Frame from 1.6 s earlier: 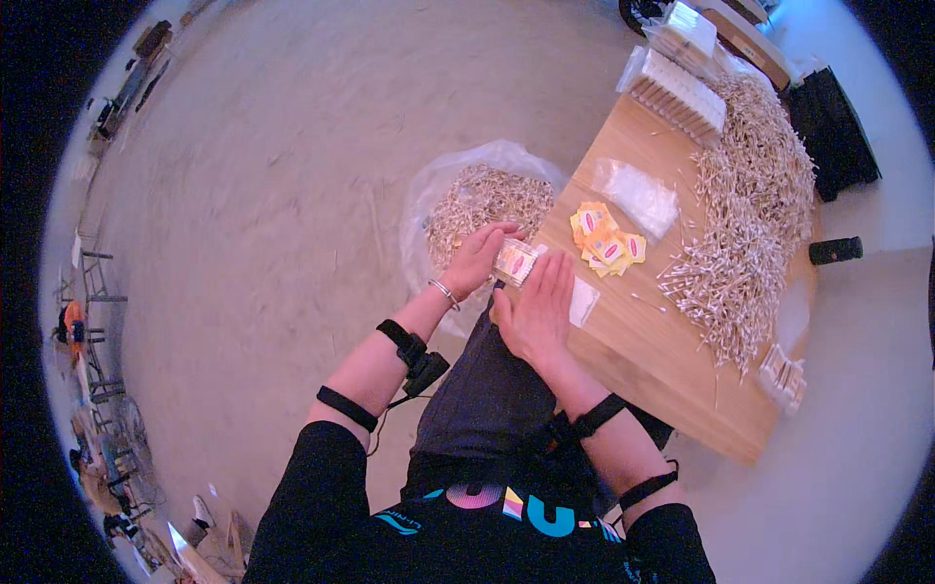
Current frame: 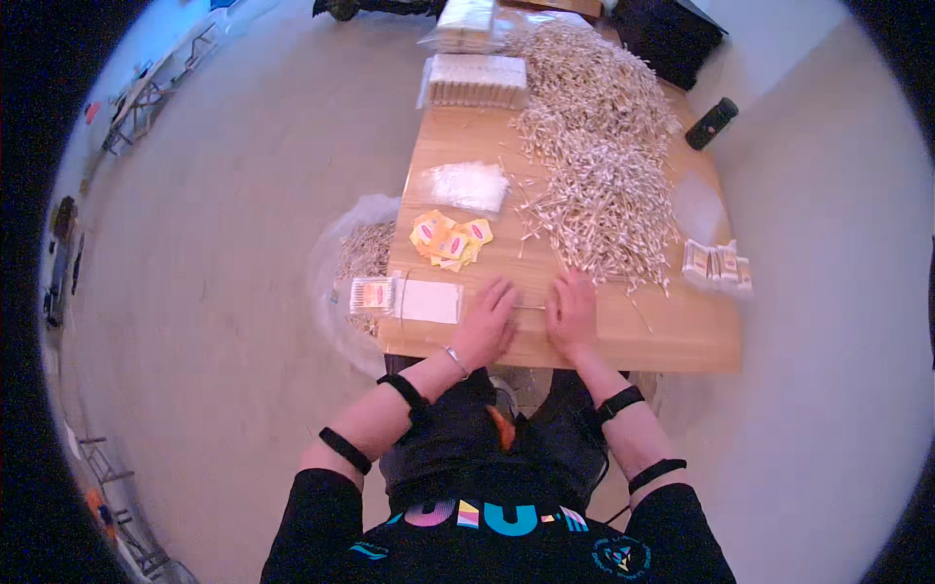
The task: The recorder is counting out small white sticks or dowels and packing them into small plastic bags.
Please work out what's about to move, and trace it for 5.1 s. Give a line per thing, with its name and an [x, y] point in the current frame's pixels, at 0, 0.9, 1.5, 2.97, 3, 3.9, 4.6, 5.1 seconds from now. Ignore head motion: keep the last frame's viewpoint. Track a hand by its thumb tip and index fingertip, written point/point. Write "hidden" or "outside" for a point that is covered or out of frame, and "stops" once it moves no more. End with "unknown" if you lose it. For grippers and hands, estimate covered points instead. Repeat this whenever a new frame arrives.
bunch of cotton swabs: hidden hidden [542, 285] [536, 296] [534, 295] [519, 285] [523, 298] [503, 293]
left hand: [509, 322]/[516, 287] [519, 270]/[519, 264] [514, 295]/[518, 286] [521, 304]/[526, 284] [524, 303]/[528, 280] [543, 320]/[529, 270] [530, 324]/[512, 275] [485, 290]/[478, 264]
right hand: [545, 298]/[557, 271] [571, 289]/[577, 276] [561, 290]/[567, 271] [561, 294]/[558, 288] [557, 293]/[554, 286] [565, 294]/[568, 275] [558, 290]/[564, 268] [500, 323]/[517, 275]

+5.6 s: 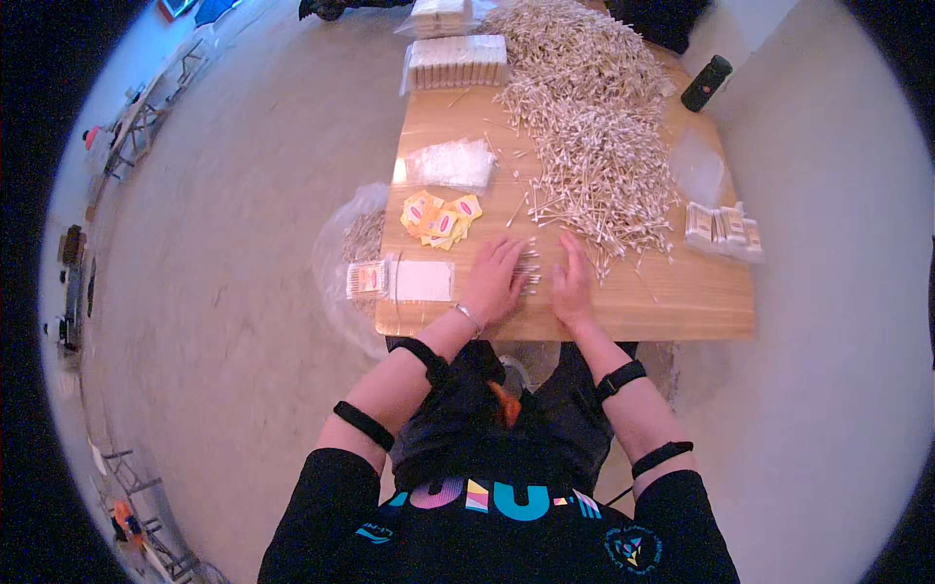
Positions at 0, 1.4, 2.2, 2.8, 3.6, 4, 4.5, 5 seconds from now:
bunch of cotton swabs: [523, 266] [503, 270] [501, 274] [500, 275] [508, 276] [509, 277] [505, 279] [501, 279]
left hand: [524, 276]/[522, 241] [471, 249]/[481, 236] [474, 248]/[480, 233] [471, 248]/[478, 232] [475, 247]/[480, 232] stops
right hand: [556, 266]/[563, 236] [495, 295]/[514, 244] [519, 257]/[522, 236] [517, 258]/[512, 249] [528, 257]/[521, 242] [529, 262]/[525, 240] [510, 273]/[522, 239] unknown

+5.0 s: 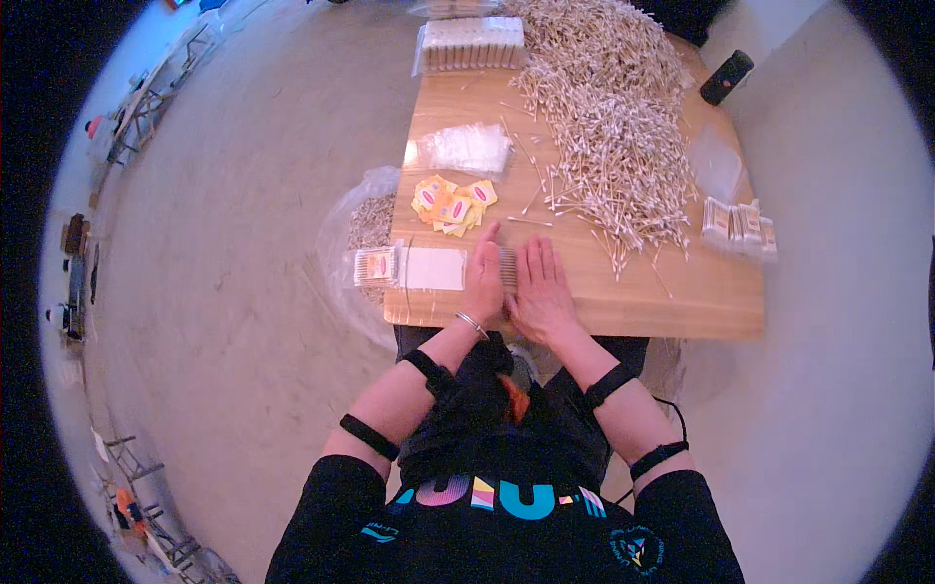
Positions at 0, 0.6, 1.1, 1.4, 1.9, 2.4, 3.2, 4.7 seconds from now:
left hand: [490, 241]/[496, 225] [482, 239]/[493, 224] [505, 307]/[503, 275] [512, 326]/[510, 284] [516, 324]/[507, 277] [519, 317]/[506, 271] [520, 305]/[506, 263] [495, 262]/[489, 237]

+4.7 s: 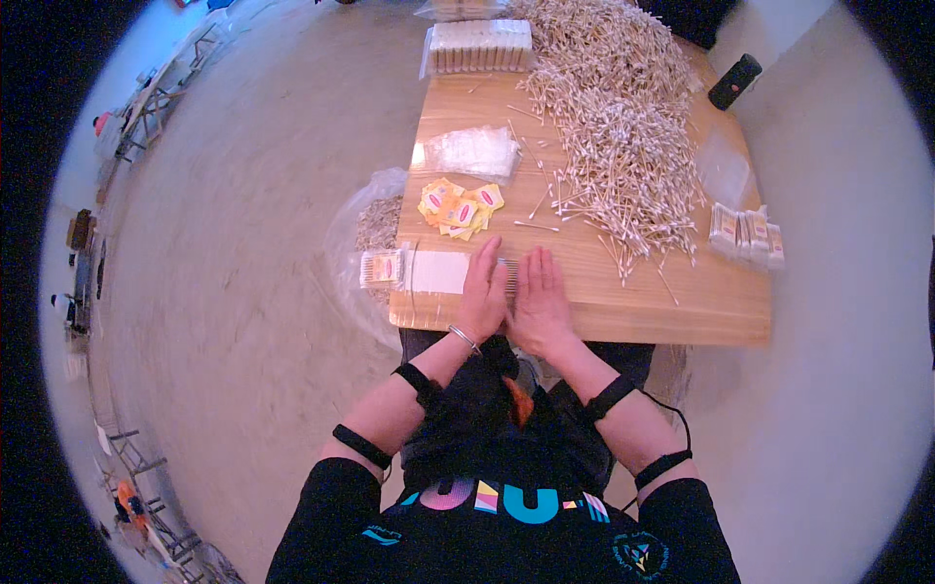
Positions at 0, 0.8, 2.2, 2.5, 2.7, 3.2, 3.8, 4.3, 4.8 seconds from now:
bunch of cotton swabs: [513, 277] [462, 271] [419, 266] [412, 264] [420, 268] [399, 263] hidden hidden hidden
bunch of cotton swabs: hidden hidden hidden hidden hidden hidden hidden [558, 267] [569, 244]
left hand: [502, 266]/[496, 240] [443, 250]/[453, 235] [377, 245]/[387, 232] [377, 244]/[387, 231] [372, 242]/[378, 225] [382, 243]/[400, 235] [433, 260]/[425, 230] [543, 279]/[549, 254] [557, 240]/[564, 216]

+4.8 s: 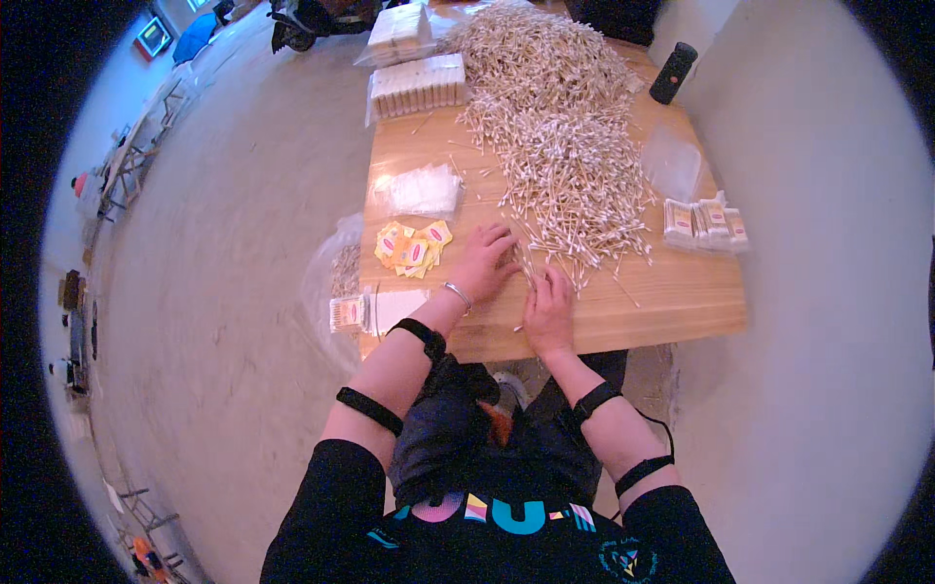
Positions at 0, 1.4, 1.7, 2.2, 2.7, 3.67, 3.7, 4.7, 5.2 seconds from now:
bunch of cotton swabs: [526, 266] [489, 290] [495, 286] [502, 286] [500, 291] [503, 293] [505, 293] [481, 277] [479, 298]
left hand: [515, 263]/[517, 239] [498, 299]/[479, 260] [501, 304]/[483, 259] [503, 294]/[492, 264] [496, 295]/[495, 278] [502, 309]/[499, 283] [502, 309]/[499, 281] [461, 276]/[458, 253] [457, 272]/[456, 254]
right hand: [534, 291]/[537, 275] [507, 285]/[499, 279] [511, 280]/[506, 268] [543, 319]/[540, 310] [511, 288]/[506, 277] [573, 279]/[574, 276] [570, 279]/[570, 275] [480, 303]/[492, 255] [476, 334]/[488, 279]

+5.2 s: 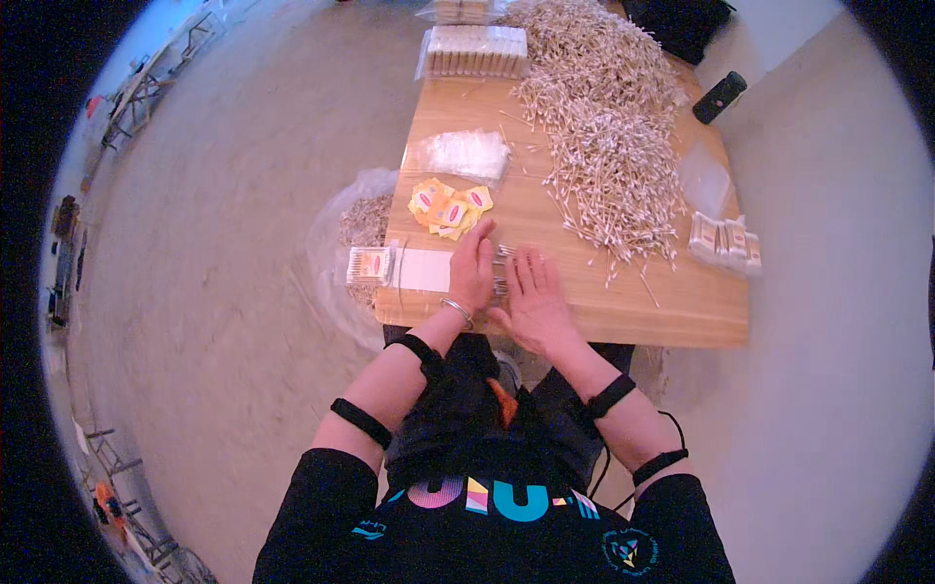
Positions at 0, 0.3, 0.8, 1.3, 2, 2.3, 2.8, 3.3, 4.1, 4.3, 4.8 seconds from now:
right hand: [494, 308]/[516, 255] [498, 288]/[514, 239] [501, 304]/[515, 254] [540, 262]/[569, 231] [519, 258]/[518, 235] [524, 255]/[535, 227] [488, 307]/[506, 254] [516, 270]/[516, 248] [514, 264]/[526, 232] [502, 287]/[526, 246] [486, 307]/[511, 257]

